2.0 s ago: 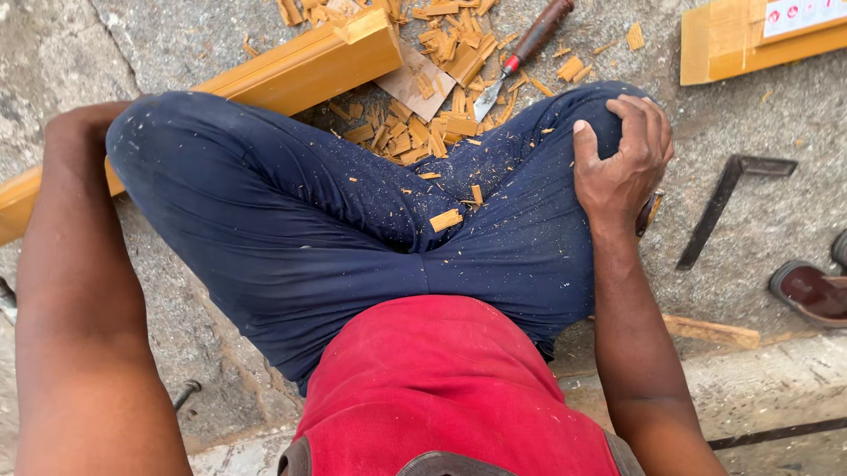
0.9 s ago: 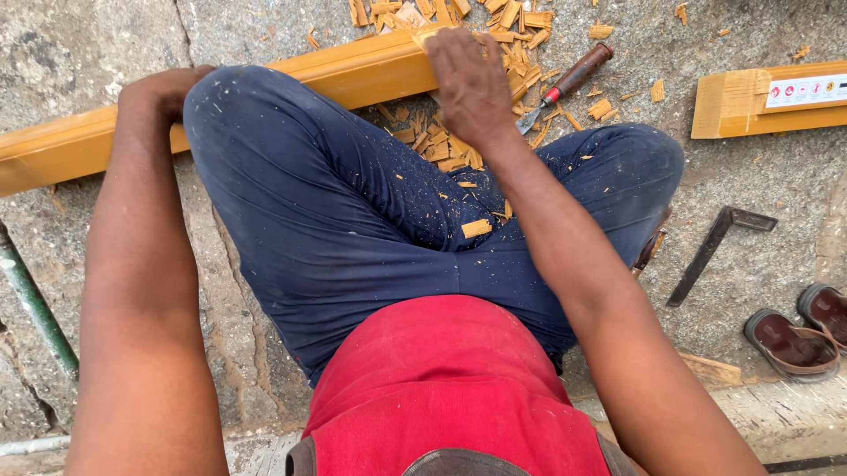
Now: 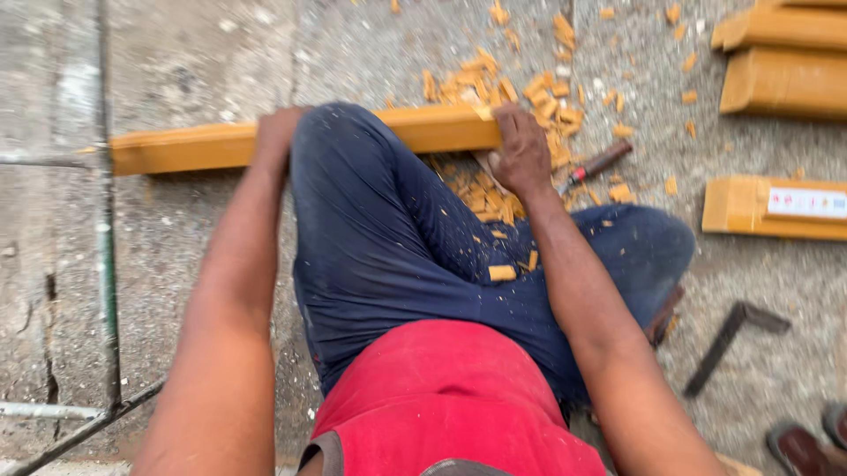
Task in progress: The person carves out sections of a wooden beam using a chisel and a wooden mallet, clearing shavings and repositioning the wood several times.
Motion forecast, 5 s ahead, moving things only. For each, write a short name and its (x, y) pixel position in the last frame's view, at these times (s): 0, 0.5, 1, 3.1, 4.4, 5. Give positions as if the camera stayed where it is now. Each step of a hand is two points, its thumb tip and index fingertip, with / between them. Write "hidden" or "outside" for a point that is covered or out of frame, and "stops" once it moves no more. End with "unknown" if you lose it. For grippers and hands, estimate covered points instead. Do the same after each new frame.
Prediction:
long yellow wooden beam: (298, 140) (291, 137) (398, 104) outside (433, 127) (445, 114)
left hand: (318, 122)/(313, 112) (282, 258)/(263, 240) (248, 192)/(237, 186) outside (306, 134)/(288, 114) (313, 156)/(308, 140)
right hand: (499, 149)/(498, 112) (503, 117)/(498, 106) (607, 122)/(624, 83) outside (608, 75)/(644, 111) (552, 111)/(566, 104)

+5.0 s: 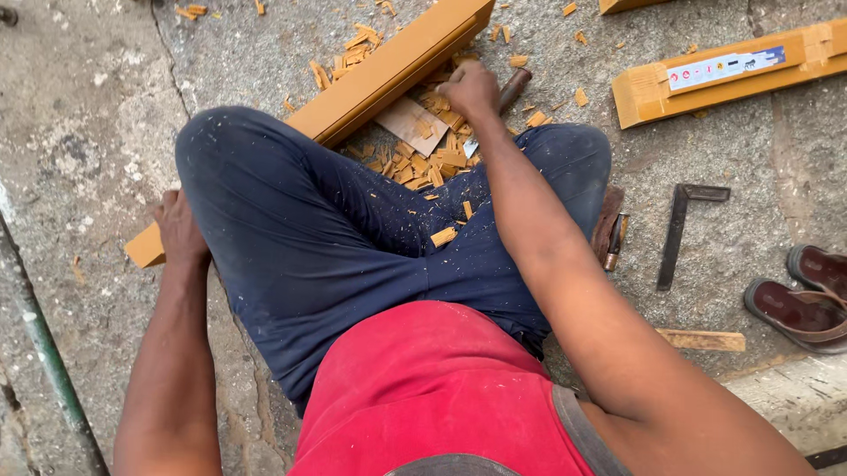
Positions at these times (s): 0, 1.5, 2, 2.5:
long yellow wooden beam: (324, 119) (407, 102) stops
chisel with blue blade: (613, 254) (613, 254) (613, 254) (664, 252)
left hand: (222, 202)/(213, 190) (239, 183)/(217, 151) (455, 84)/(457, 59) (420, 85)/(419, 75)
right hand: (438, 90)/(450, 80) (576, 112)/(590, 91) (678, 250)/(684, 255) (644, 263)/(645, 261)

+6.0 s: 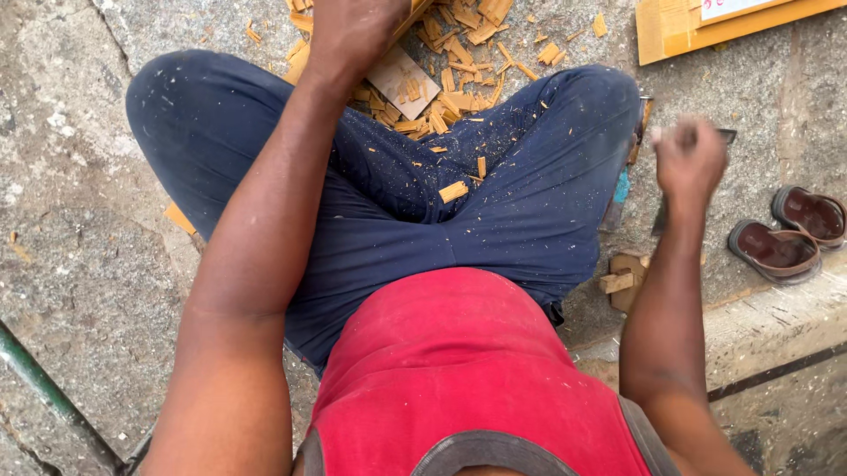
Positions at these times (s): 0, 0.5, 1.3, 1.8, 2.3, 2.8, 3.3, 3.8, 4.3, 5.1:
club-shaped wooden mallet: (635, 143) (630, 161) (791, 77) (558, 1) (461, 12) (424, 7) (412, 22) (537, 50) (533, 64) (471, 29)
left hand: (385, 8)/(395, 5) (382, 18)/(394, 2) (391, 10)/outside outside outside outside outside (382, 2)/outside outside/(392, 0) outside
right hand: (658, 139)/(671, 136) (603, 206)/(601, 210) (781, 121)/(782, 57) (539, 83)/(529, 2) (490, 113)/(482, 50) (483, 130)/(474, 75) (471, 130)/(471, 84) (519, 157)/(522, 84) (516, 171)/(520, 102) (508, 131)/(512, 82)

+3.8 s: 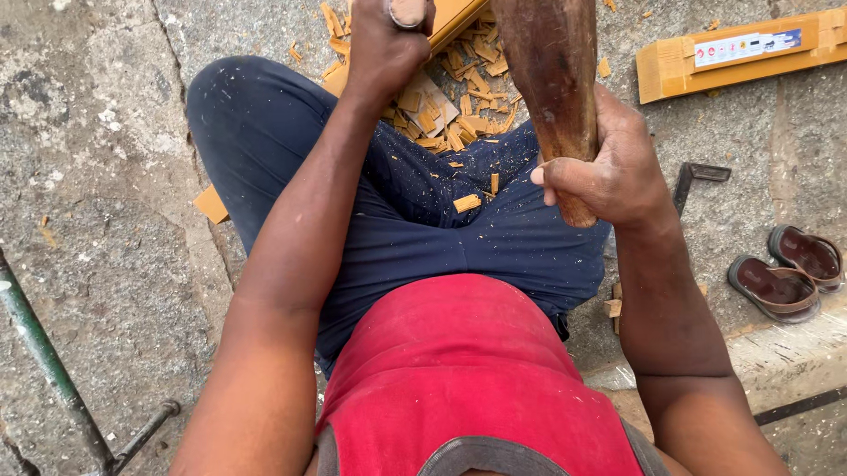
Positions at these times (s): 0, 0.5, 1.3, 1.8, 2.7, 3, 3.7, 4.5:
chisel with red-banded wooden handle: (406, 13) (415, 17) (405, 13) (404, 14) (401, 17) (406, 20) (404, 27) (387, 39)
club-shaped wooden mallet: (556, 79) (551, 92) (497, 62) (474, 62) (562, 82) (555, 91) (507, 76) (594, 78)
left hand: (420, 38)/(421, 30) (426, 37)/(427, 38) (449, 24)/(444, 22) (444, 27)/outside (411, 43)/(419, 34) (411, 44)/(420, 37) (415, 42)/(427, 28) (413, 60)/(409, 44)
right hand: (538, 168)/(542, 105) (534, 181)/(539, 122) (527, 148)/(531, 107) (504, 150)/(509, 114) (545, 169)/(548, 108) (544, 177)/(547, 113) (522, 154)/(525, 113) (582, 155)/(587, 107)

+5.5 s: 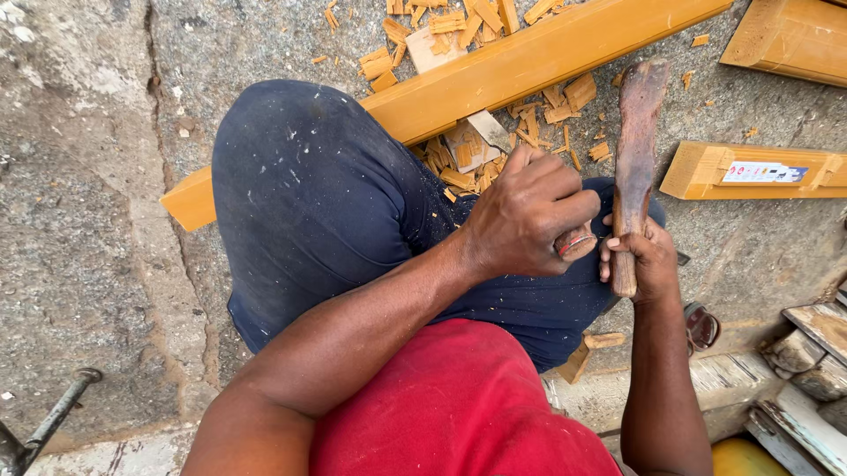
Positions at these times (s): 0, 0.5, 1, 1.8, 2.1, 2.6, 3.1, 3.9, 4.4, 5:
chisel with red-banded wooden handle: (527, 182) (532, 175) (529, 175) (542, 168) (542, 165) (525, 163) (537, 158) stops
club-shaped wooden mallet: (634, 175) (641, 175) (635, 173) (685, 183) (821, 299) (665, 208) (796, 258) (795, 269) (670, 183) (693, 186)
left hand: (587, 236)/(574, 219) (591, 232)/(578, 215) (599, 223)/(584, 204) (615, 211)/(596, 194) (614, 202)/(596, 193) (613, 194)/(593, 174) (619, 183)/(592, 179) (611, 191)/(589, 180) (600, 190)/(598, 176) (596, 157)/(571, 161)
right hand: (616, 243)/(609, 221) (623, 242)/(614, 221) (622, 240)/(613, 217) (637, 269)/(640, 237) (732, 330)/(748, 290) (609, 324)/(647, 273) (649, 324)/(687, 274) (651, 334)/(692, 280) (615, 316)/(638, 261) (603, 300)/(634, 264)

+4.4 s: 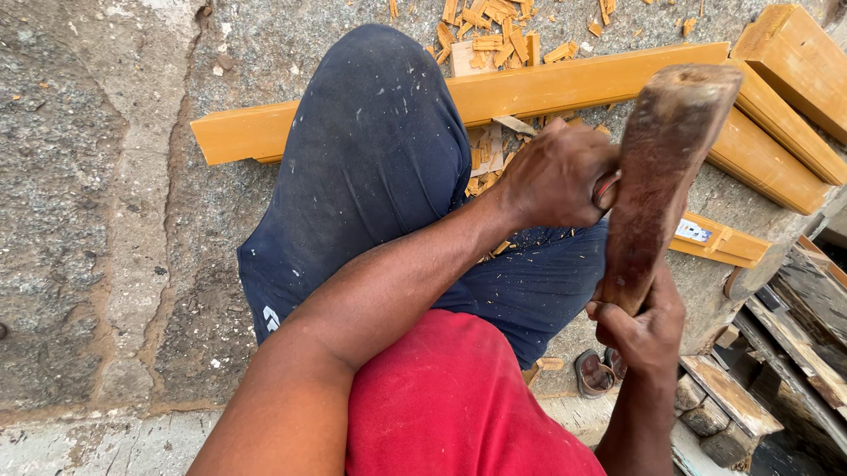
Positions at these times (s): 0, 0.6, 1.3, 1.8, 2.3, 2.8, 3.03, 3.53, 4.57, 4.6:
chisel with red-banded wooden handle: (559, 156) (561, 151) (579, 149) (538, 97) (543, 96) (549, 96) (552, 95) (549, 92) hidden hidden
club-shaped wooden mallet: (655, 192) (676, 193) (650, 189) (663, 236) (589, 168) (579, 152) (622, 196) (644, 231) (597, 205) (592, 202)
left hand: (614, 184)/(613, 172) (616, 155)/(594, 158) (596, 150)/(594, 144) (536, 121)/(547, 103) (552, 126)/(572, 102) (548, 127)/(569, 106) (552, 133)/(571, 115) (545, 123)/(550, 122) (524, 100)/(521, 92) (524, 100)/(521, 92)
right hand: (606, 302)/(625, 257) (597, 288)/(625, 256) (599, 287)/(621, 249) (608, 308)/(650, 264) (579, 257)/(605, 217) (568, 252)/(592, 203) (590, 281)/(614, 240) (603, 293)/(635, 256) (587, 273)/(613, 235) (583, 271)/(607, 232)

